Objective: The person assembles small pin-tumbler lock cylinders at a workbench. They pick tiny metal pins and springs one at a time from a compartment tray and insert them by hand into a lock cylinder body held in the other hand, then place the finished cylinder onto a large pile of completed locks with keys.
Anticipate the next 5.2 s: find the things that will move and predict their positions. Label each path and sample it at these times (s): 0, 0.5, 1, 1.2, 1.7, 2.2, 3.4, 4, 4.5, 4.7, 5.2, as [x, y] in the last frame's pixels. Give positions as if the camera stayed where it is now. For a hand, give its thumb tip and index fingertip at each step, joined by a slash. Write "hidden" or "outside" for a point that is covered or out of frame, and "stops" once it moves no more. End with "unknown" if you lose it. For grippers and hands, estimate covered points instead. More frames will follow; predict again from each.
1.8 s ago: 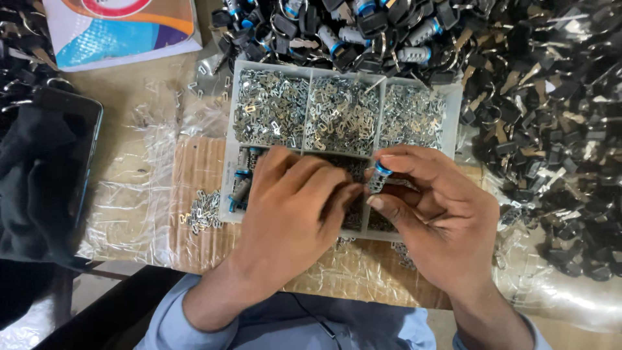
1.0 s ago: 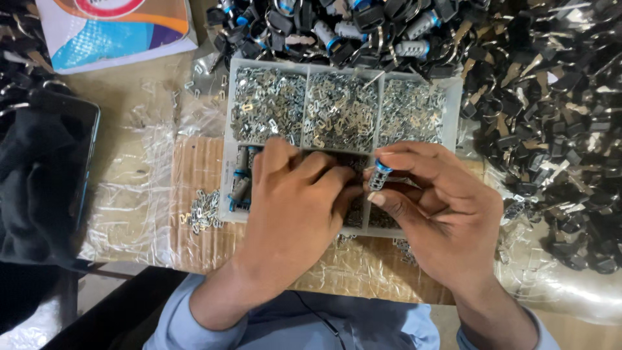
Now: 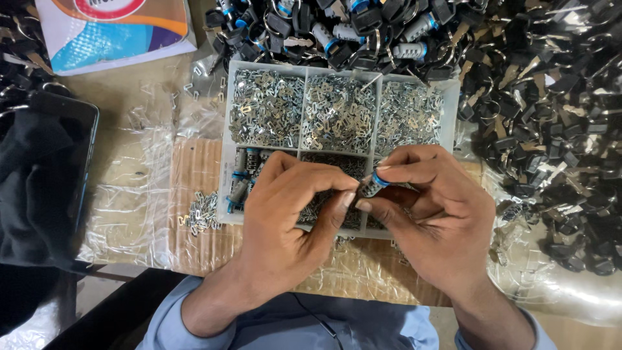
grey lock cylinder with blue ring: [373, 185] [372, 191] [376, 179] [375, 180] [370, 185] [374, 182] [379, 175] [372, 186] [375, 186] [383, 175] [376, 182]
left hand: [347, 197]/[346, 180] [351, 201]/[350, 187] [333, 194]/[341, 175] [349, 190]/[352, 175] [351, 190]/[344, 174] [344, 186]/[348, 174] [349, 185]/[348, 172] [351, 190]/[345, 173] [348, 183]/[347, 169] [348, 195]/[344, 186] [353, 188]/[352, 171]
right hand: [370, 205]/[382, 177] [373, 210]/[377, 185] [373, 199]/[381, 167] [375, 196]/[382, 165] [376, 202]/[380, 172] [374, 201]/[386, 172] [381, 194]/[387, 163] [381, 202]/[384, 175] [374, 202]/[386, 176] [378, 193]/[393, 161] [380, 197]/[389, 169]

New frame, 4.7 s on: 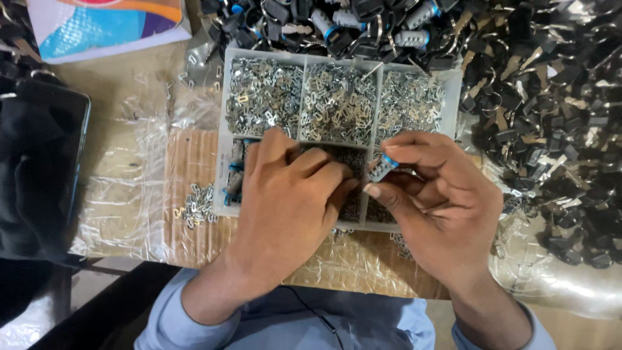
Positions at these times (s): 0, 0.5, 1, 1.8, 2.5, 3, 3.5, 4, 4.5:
grey lock cylinder with blue ring: [382, 168] [375, 175] [377, 171] [374, 173] [424, 288] [378, 301] [526, 333] [435, 294] [320, 320]
pair of black-headed keys on a ring: hidden hidden hidden hidden hidden hidden [461, 294] [449, 263] [449, 263]
left hand: [346, 188]/[342, 178] [352, 181]/[351, 163] [354, 187]/[350, 174] [340, 184]/[334, 178] [356, 238]/[368, 225] [536, 119]/[535, 118] [405, 290]/[412, 277] [306, 282]/[319, 269] [266, 278]/[276, 260]
right hand: [377, 186]/[392, 153] [379, 190]/[388, 161] [379, 188]/[388, 158] [375, 192]/[381, 159] [410, 309]/[431, 266] [370, 318]/[386, 294] [494, 334]/[532, 309] [422, 308]/[447, 283] [319, 337]/[323, 304]

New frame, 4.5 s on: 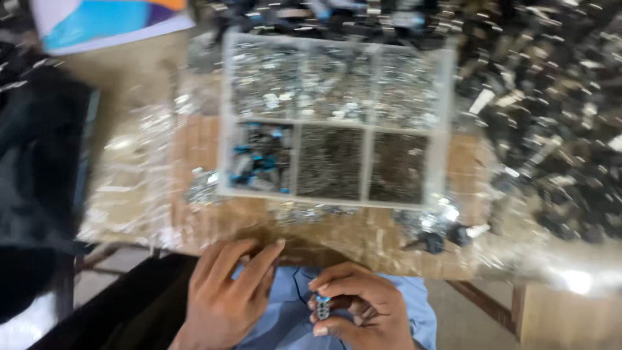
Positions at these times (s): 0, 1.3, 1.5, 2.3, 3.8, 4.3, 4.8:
grey lock cylinder with blue ring: [323, 306] [335, 282] [351, 278] [345, 281] [345, 302] [345, 291] [336, 285]
left hand: [269, 265]/[278, 246] [242, 261]/[250, 243] [250, 263]/[249, 248] [321, 293]/[319, 284] [308, 271]/[307, 232] [296, 280]/[301, 250] [298, 279]/[291, 271]
right hand: [322, 323]/[325, 291] [332, 301]/[341, 264] [342, 296]/[352, 261] [341, 300]/[350, 267] [340, 320]/[346, 286] [337, 310]/[349, 274] [331, 305]/[342, 266]

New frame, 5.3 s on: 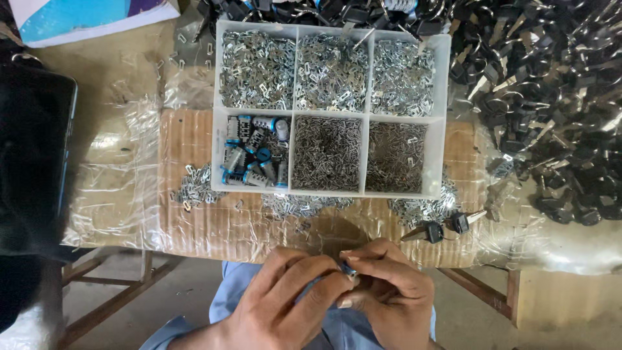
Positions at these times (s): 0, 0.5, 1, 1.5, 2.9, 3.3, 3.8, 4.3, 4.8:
grey lock cylinder with blue ring: [349, 274] [337, 296] [349, 292] [373, 281] [374, 301] [389, 300] [359, 285] [349, 309] [362, 295]
left hand: [325, 293]/[333, 279] [282, 280]/[290, 253] [285, 262]/[294, 242] [290, 269]/[289, 245] [358, 290]/[365, 259] [350, 263]/[357, 234] [320, 284]/[326, 273] [344, 303]/[353, 275] [320, 282]/[321, 274]
right hand: [340, 299]/[349, 264] [329, 313]/[338, 277] [345, 313]/[357, 276] [364, 298]/[377, 263] [367, 325]/[378, 285] [380, 322]/[397, 287] [353, 305]/[366, 270] [352, 319]/[358, 289] [355, 312]/[368, 277]

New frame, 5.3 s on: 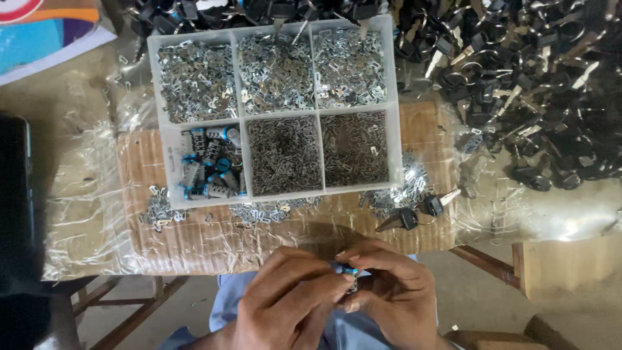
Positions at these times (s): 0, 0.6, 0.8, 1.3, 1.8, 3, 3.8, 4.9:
grey lock cylinder with blue ring: [350, 279] [378, 278] [404, 279] [344, 267] [343, 316] hidden hidden hidden
grey lock cylinder with blue ring: hidden hidden hidden hidden hidden hidden [362, 122] [337, 155]
left hand: [336, 288]/[336, 275] [344, 281]/[338, 249] [351, 265]/[343, 233] [315, 270]/[312, 265] [330, 314]/[330, 263] [296, 325]/[288, 317] [294, 176]/[291, 159] [311, 167]/[309, 146]
right hand: [347, 298]/[355, 262] [369, 297]/[378, 263] [391, 297]/[407, 262] [344, 290]/[352, 251] [355, 316]/[352, 294] [319, 300]/[312, 282] [364, 125]/[348, 113] [340, 178]/[342, 138]

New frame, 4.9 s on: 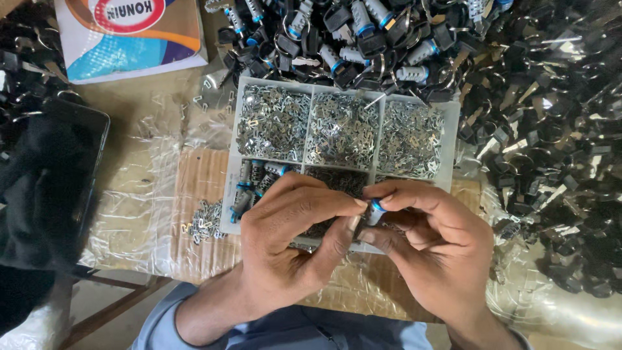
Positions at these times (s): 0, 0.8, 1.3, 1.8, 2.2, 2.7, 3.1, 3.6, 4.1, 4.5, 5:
grey lock cylinder with blue ring: [374, 212] [369, 214] [360, 211] [373, 203] [368, 211] [368, 209] [364, 210] [378, 191] [380, 197] [376, 198] [369, 211]
left hand: [350, 220]/[355, 203] [347, 220]/[346, 206] [351, 220]/[347, 204] [346, 212]/[345, 197] [352, 215]/[346, 199] [345, 216]/[340, 207] [348, 221]/[344, 211] [340, 203]/[339, 190] [341, 207]/[341, 195] [343, 208]/[345, 191] [353, 216]/[336, 209]
right hand: [372, 233]/[384, 198] [378, 232]/[380, 206] [375, 225]/[369, 203] [375, 223]/[385, 185] [377, 226]/[378, 200] [379, 224]/[383, 196] [375, 222]/[376, 199] [380, 216]/[386, 177] [381, 212]/[384, 180] [374, 220]/[380, 182] [375, 226]/[379, 198]

